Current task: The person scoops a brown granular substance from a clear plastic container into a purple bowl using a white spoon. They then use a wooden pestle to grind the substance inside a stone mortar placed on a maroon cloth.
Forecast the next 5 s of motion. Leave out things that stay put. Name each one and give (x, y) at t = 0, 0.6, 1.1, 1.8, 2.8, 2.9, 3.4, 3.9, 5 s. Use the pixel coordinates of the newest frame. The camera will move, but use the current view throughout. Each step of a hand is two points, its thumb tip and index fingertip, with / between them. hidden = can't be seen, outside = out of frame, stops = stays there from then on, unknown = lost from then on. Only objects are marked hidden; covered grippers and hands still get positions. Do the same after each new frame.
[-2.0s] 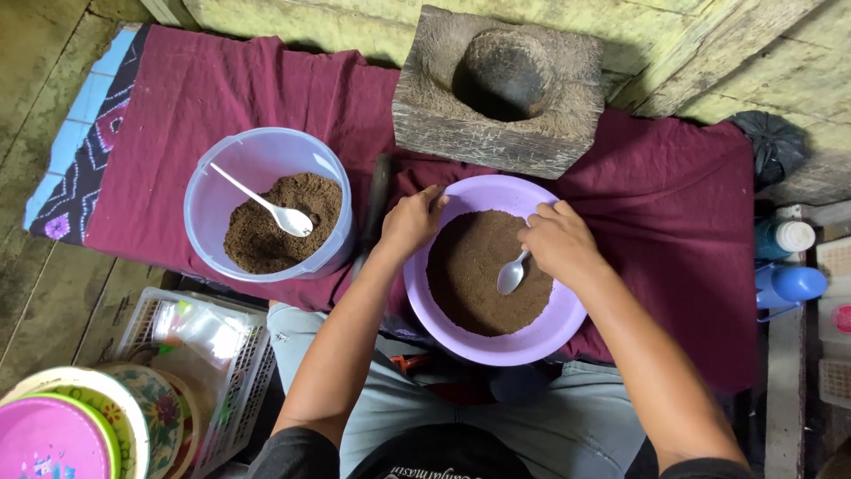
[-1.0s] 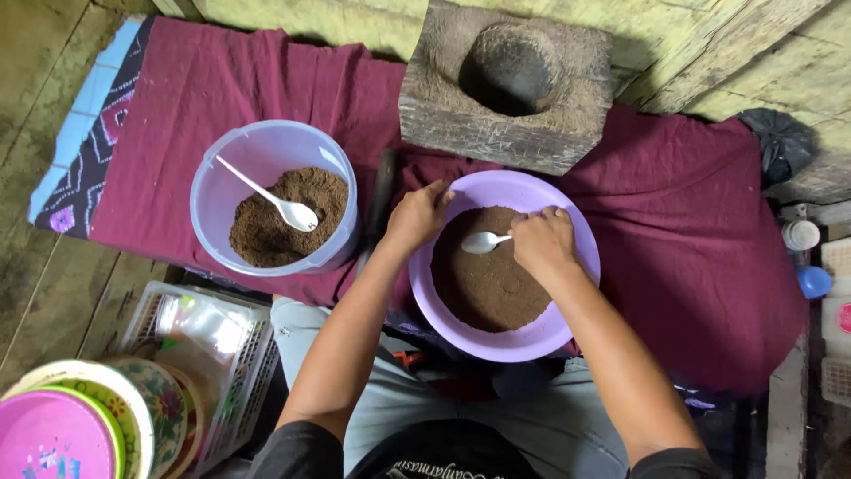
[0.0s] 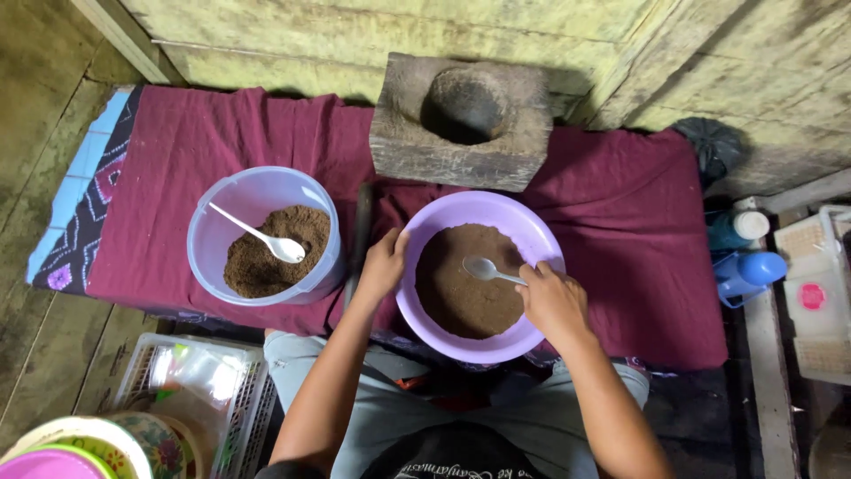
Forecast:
purple plastic bowl: (480, 277) (481, 278) (485, 279) (485, 279) (485, 279) (485, 279) (522, 268) (654, 257) (642, 251)
metal spoon: (497, 274) (508, 269) (424, 196) (326, 203) (312, 212) stops
left hand: (405, 231)/(409, 233) (401, 267)/(402, 259) (374, 278)/(392, 270) (160, 291)/(177, 277) (308, 291)/(314, 267) (357, 283)/(370, 258) (451, 244)/(446, 236) (597, 207)/(588, 209) (569, 201)/(563, 219)
right hand: (517, 289)/(524, 280) (537, 284)/(527, 273) (460, 200)/(451, 197) (365, 198)/(352, 197) (523, 217)/(514, 208) (556, 233)/(553, 216) (607, 273)/(625, 242) (744, 281)/(768, 260) (727, 273)/(742, 252)

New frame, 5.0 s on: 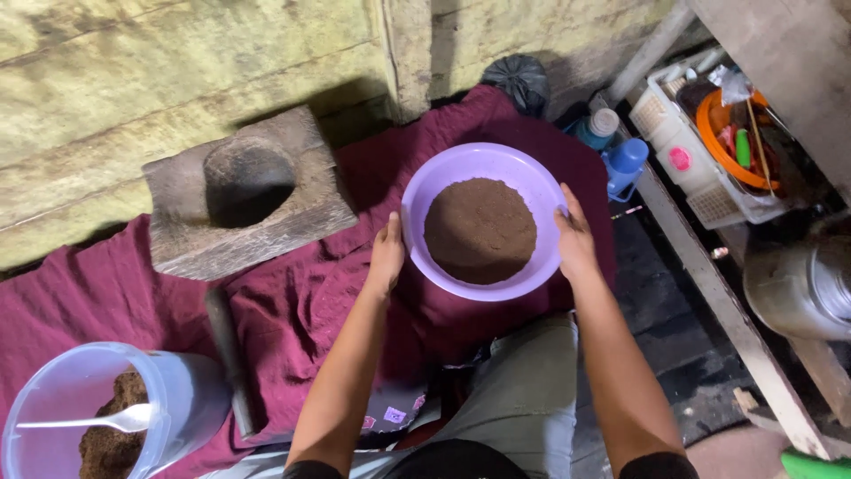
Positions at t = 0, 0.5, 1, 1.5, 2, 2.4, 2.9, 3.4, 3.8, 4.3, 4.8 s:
clear plastic container: (104, 419) (104, 419) (104, 419) (104, 419) (104, 419) (104, 419) (104, 419) (77, 430) (250, 343) (271, 331) (271, 331)
rectangular block mortar: (247, 192) (247, 192) (248, 196) (276, 195) (248, 195) stops
metal spoon: (121, 377) (121, 377) (121, 377) (121, 377) (121, 377) (121, 377) (121, 377) (117, 381) (290, 307) (311, 292) (257, 299)
long white plastic spoon: (96, 422) (96, 422) (96, 422) (96, 422) (96, 422) (96, 422) (96, 422) (82, 422) (248, 337) (294, 315) (236, 317)
left hand: (396, 212)/(409, 225) (209, 300)/(207, 293) (113, 231)/(124, 203) (185, 215)/(173, 189) (134, 273)/(136, 246) (208, 403)/(211, 373) outside outside (164, 387)/(165, 350) (255, 306)/(258, 295) (196, 342)/(200, 345)
right hand: (557, 211)/(561, 184) (486, 181)/(484, 156) (311, 138)/(324, 127) (325, 149)/(320, 112) (328, 176)/(327, 155) (333, 295)/(322, 271) (162, 351)/(156, 325) (116, 350)/(107, 322) (293, 286)/(286, 260) (301, 311)/(295, 301) (262, 301)/(255, 304)

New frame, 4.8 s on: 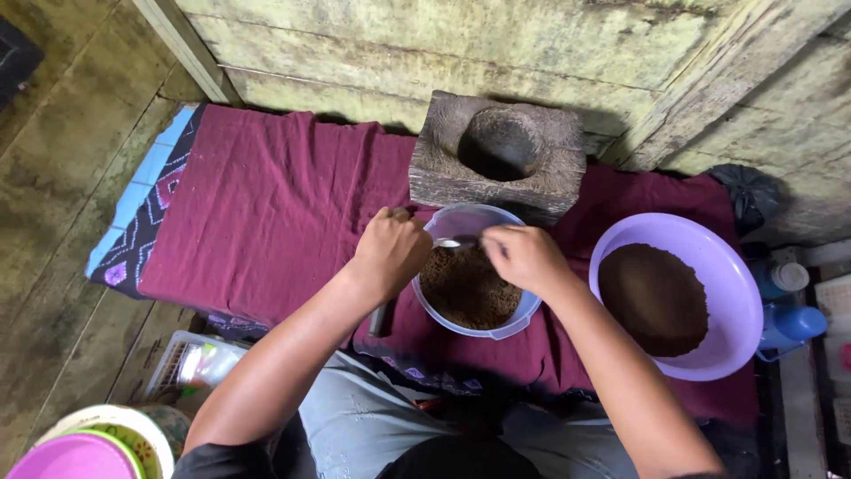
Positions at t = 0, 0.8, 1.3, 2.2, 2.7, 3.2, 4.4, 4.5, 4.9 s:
metal spoon: (476, 239) hidden hidden (507, 266) hidden hidden hidden hidden hidden
long white plastic spoon: (439, 242) (442, 263) hidden hidden hidden hidden hidden hidden hidden
left hand: (416, 243)/(413, 246) (446, 265)/(445, 263) (445, 263)/(437, 270) (443, 241)/(443, 242) (453, 251)/(446, 257) (455, 257)/(445, 262) (435, 270)/(427, 268) stops
right hand: (489, 244)/(480, 242) (512, 280)/(513, 281) (492, 296)/(504, 300) (524, 253)/(522, 262) (499, 251)/(493, 250) (503, 269)/(499, 279) (464, 246)/(457, 256) (470, 260)/(466, 265) (493, 272)/(497, 272)

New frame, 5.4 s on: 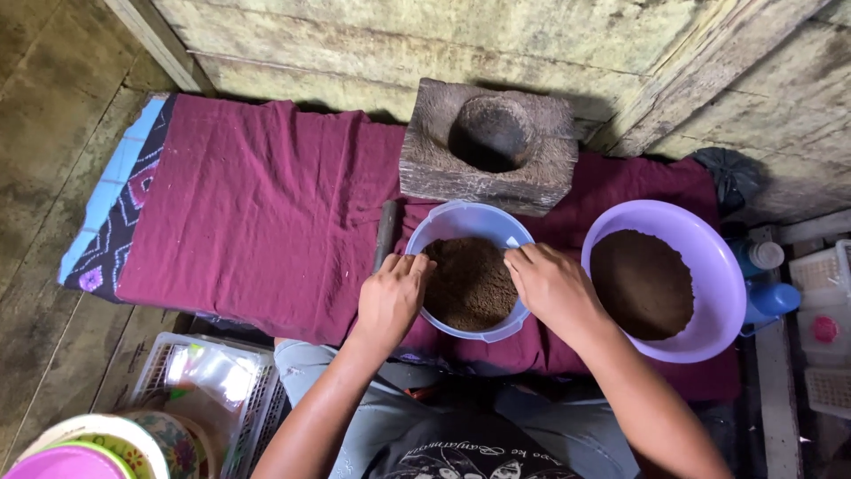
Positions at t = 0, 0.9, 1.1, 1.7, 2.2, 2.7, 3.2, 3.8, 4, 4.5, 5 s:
metal spoon: hidden (500, 274) (480, 264) (502, 257) (478, 256) (477, 260) (487, 277) (501, 300) (497, 297) hidden hidden
long white plastic spoon: hidden hidden hidden hidden (441, 260) (435, 255) (435, 249) (443, 292) hidden hidden hidden
left hand: (433, 268)/(420, 269) (435, 265)/(424, 267) (438, 265)/(426, 267) (444, 260)/(437, 262) (446, 266)/(431, 261) (431, 260)/(425, 259) (435, 258)/(427, 259) (448, 307)/(439, 309) (454, 291)/(454, 292) (446, 271)/(434, 278) (454, 293)/(444, 292)
right hand: (514, 264)/(518, 275) (512, 259)/(517, 271) (496, 262)/(488, 268) (517, 260)/(510, 257) (497, 263)/(488, 262) (498, 267)/(490, 267) (505, 258)/(493, 253) (519, 311)/(499, 310) (504, 298)/(484, 297) (487, 279)/(483, 281) (500, 291)/(513, 306)

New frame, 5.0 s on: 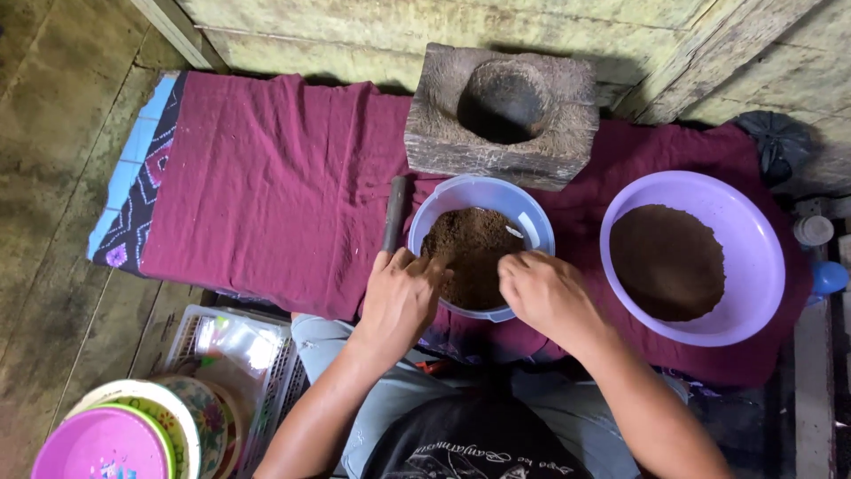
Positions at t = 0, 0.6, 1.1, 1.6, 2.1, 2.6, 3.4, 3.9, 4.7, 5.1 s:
clear plastic container: (481, 247) (481, 247) (481, 247) (476, 252) (406, 236) (282, 213) stops
rectangular block mortar: (503, 113) (503, 113) (503, 113) (503, 113) (503, 113) (503, 113) (503, 113) (498, 118) (509, 119) (518, 195)
metal spoon: hidden hidden hidden (524, 251) (462, 213) (330, 180) stops
long white plastic spoon: hidden hidden hidden (423, 250) (353, 250) (248, 238) stops
small white plastic spoon: (513, 232) (513, 232) (513, 232) (485, 221) (410, 199) (295, 180) (309, 179) stops
left hand: (453, 273)/(444, 272) (439, 224)/(433, 232) (446, 242)/(446, 253) (420, 241)/(401, 195) (317, 249)/(330, 212) (204, 252)/(216, 222) (416, 181)/(422, 179) (447, 100)/(427, 65) (428, 114)/(420, 68) (432, 193)/(423, 126)
right hand: (504, 271)/(516, 286) (490, 222)/(479, 221) (495, 260)/(495, 266) (529, 247)/(545, 204) (462, 214)/(468, 175) (320, 182)/(331, 153) (594, 180)/(590, 161) (557, 101)/(585, 74) (580, 122)/(599, 75) (605, 208)/(629, 145)

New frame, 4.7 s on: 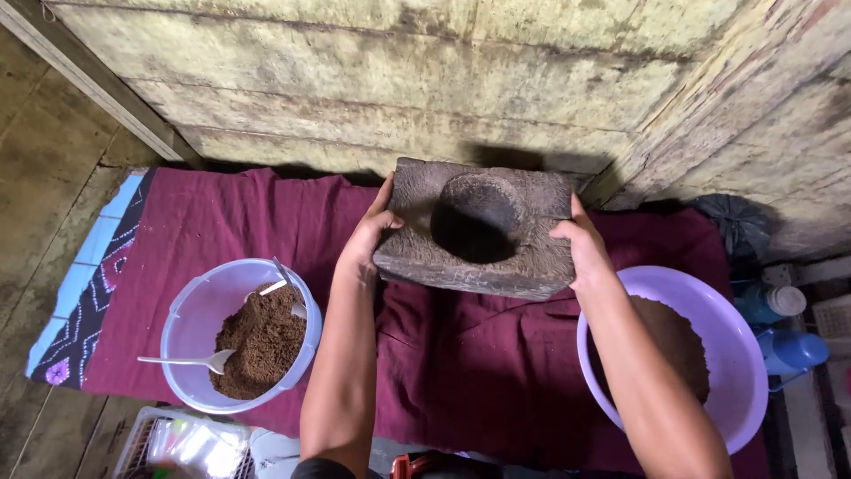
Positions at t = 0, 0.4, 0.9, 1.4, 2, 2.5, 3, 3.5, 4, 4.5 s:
rectangular block mortar: (476, 226) (487, 316) (470, 363) (468, 363) (466, 369) (466, 372) (469, 362) stops
dark wooden pestle: (359, 342) (359, 342) (359, 342) (359, 342) (359, 342) (359, 342) (360, 344) (364, 337) (345, 337) (341, 342)
left hand: (394, 222)/(386, 175) (395, 321)/(386, 246) (382, 368)/(375, 295) (376, 355)/(373, 301) (374, 354)/(369, 305) (368, 353)/(369, 313) (362, 415)/(340, 397) (356, 416)/(336, 401) (324, 391)/(328, 398) (294, 411)/(304, 417)
right hand: (546, 236)/(561, 187) (577, 340)/(596, 268) (562, 387)/(579, 322) (555, 383)/(572, 325) (553, 395)/(572, 335) (551, 394)/(568, 335) (552, 359)/(550, 322) (398, 296)/(384, 289) (377, 278)/(376, 276) (342, 274)/(351, 267)

